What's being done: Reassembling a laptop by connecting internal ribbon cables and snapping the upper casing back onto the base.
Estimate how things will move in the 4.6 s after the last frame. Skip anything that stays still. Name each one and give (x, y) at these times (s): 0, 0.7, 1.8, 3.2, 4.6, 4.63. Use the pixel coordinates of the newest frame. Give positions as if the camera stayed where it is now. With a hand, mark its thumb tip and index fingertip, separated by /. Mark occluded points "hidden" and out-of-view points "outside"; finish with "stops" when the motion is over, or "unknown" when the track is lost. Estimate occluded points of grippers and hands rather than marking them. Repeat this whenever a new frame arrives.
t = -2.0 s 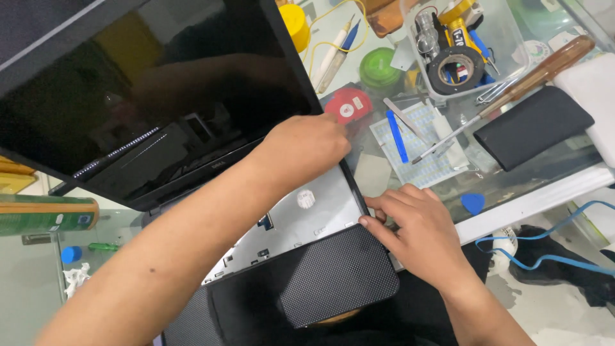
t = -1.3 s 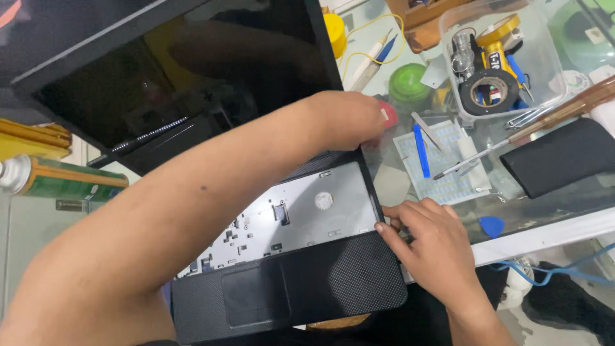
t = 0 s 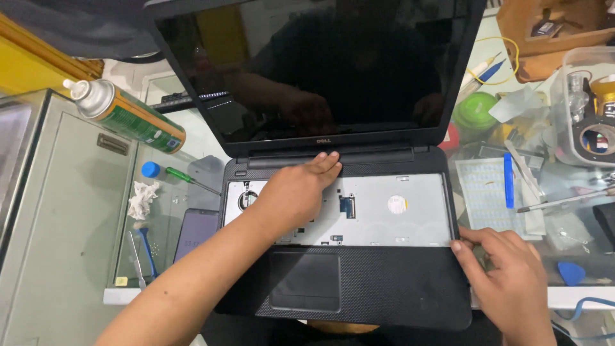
black Dell laptop: (327, 161) (324, 167) (321, 163) (328, 164) (308, 185) (306, 186)
left hand: (308, 193)/(339, 166) (243, 202)/(261, 174) (282, 213)/(293, 178) (204, 195)/(234, 177) (215, 302)/(212, 265) (216, 302)/(212, 266)
right hand: (459, 246)/(458, 239) (375, 195)/(358, 171) (331, 184)/(322, 184) (355, 183)/(334, 172) (310, 278)/(283, 245) (292, 307)/(269, 266)

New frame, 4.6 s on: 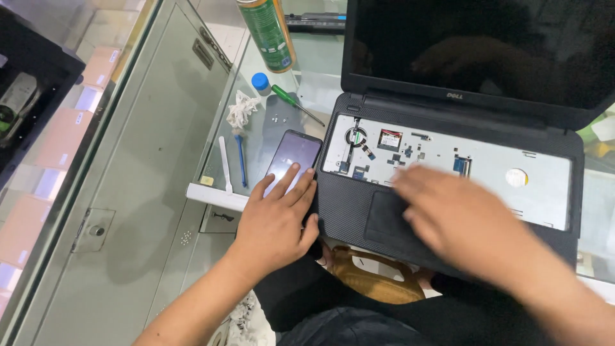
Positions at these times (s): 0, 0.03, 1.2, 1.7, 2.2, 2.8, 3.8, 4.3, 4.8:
black Dell laptop: (450, 123) (450, 123) (456, 131) (449, 134) (441, 125) (451, 131) (444, 119) (476, 114) (475, 118)
left hand: (313, 215)/(314, 181) (315, 215)/(315, 181) (300, 260)/(314, 227) (366, 268)/(392, 249) (508, 329)/(532, 287) (375, 264)/(391, 249) (533, 331)/(554, 282) (596, 232)/(593, 186) (569, 225)/(581, 196)
right hand: (416, 216)/(394, 179) (392, 238)/(375, 195) (355, 253)/(332, 223) (526, 305)/(586, 252) (532, 311)/(593, 261) (544, 317)/(567, 274) (538, 296)/outside (527, 300)/outside (533, 302)/(607, 257)

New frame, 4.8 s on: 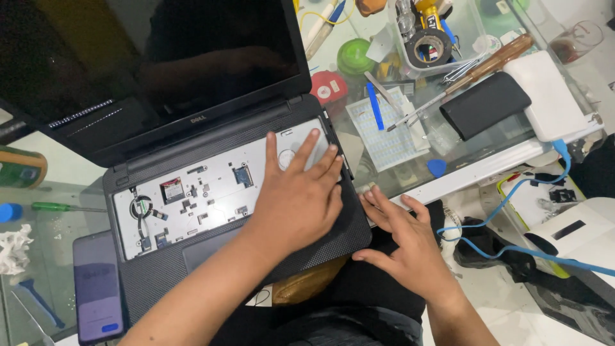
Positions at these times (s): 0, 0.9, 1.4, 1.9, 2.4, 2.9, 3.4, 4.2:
black Dell laptop: (206, 142) (209, 137) (209, 137) (202, 133) (195, 140) (202, 147) (207, 151) (268, 147)
left hand: (335, 182)/(335, 149) (330, 135)/(324, 145) (342, 157)/(332, 160) (318, 106)/(318, 110) (309, 103)/(319, 104) (354, 206)/(357, 205) (356, 274)/(357, 268) (363, 232)/(370, 236)
right hand: (353, 258)/(375, 188) (353, 263)/(357, 193) (352, 263)/(361, 199) (354, 263)/(361, 200) (354, 259)/(361, 199) (347, 253)/(390, 195) (370, 253)/(370, 247) (380, 227)/(372, 217)

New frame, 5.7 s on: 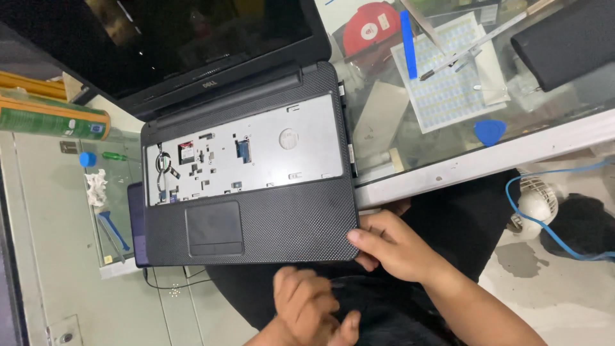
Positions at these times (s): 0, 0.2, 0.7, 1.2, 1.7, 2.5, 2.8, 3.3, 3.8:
black Dell laptop: (219, 111) (220, 110) (220, 113) (213, 110) (215, 114) (214, 122) (249, 111) (318, 94) (260, 113)
left hand: (350, 294)/(334, 304) (331, 247)/(338, 279) (358, 246)/(352, 270) (321, 285)/(332, 271) (347, 190)/(357, 213) (337, 206)/(340, 217) (216, 293)/(228, 296) (204, 253)/(219, 271) (208, 252)/(210, 281)
right hand: (348, 233)/(370, 255) (352, 226)/(379, 246) (353, 227)/(381, 252) (352, 246)/(354, 259) (340, 233)/(356, 278) (355, 234)/(358, 270) (379, 222)/(377, 264) (526, 247)/(549, 229) (351, 248)/(347, 286)

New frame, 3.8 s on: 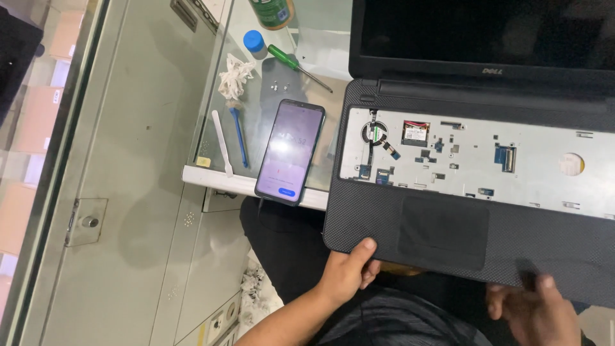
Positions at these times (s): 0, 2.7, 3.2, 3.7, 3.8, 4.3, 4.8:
black Dell laptop: (485, 111) (476, 95) (477, 94) (471, 91) (467, 90) (466, 85) (473, 84)
left hand: (373, 240)/(370, 271) (353, 145)/(324, 176) (358, 165)/(345, 183) (357, 166)/(377, 172) (356, 160)/(375, 173) (350, 157)/(371, 175) (352, 148)/(375, 170)

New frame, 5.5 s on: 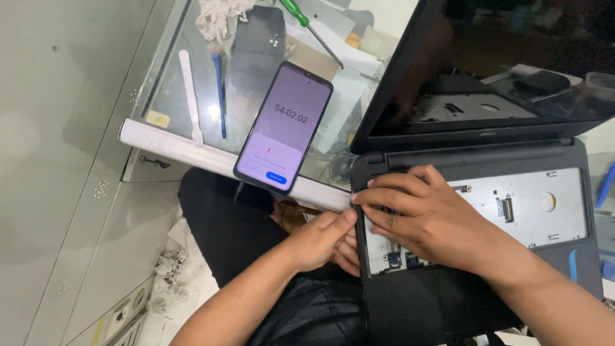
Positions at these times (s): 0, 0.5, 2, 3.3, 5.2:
black Dell laptop: (484, 165) (486, 163) (473, 161) (466, 156) (400, 157)
left hand: (353, 213)/(380, 236) (346, 198)/(383, 242) (374, 301)/(365, 249) (408, 329)/(383, 289) outside
right hand: (373, 228)/(364, 216) (381, 213)/(365, 194) (554, 280)/(578, 252) unknown

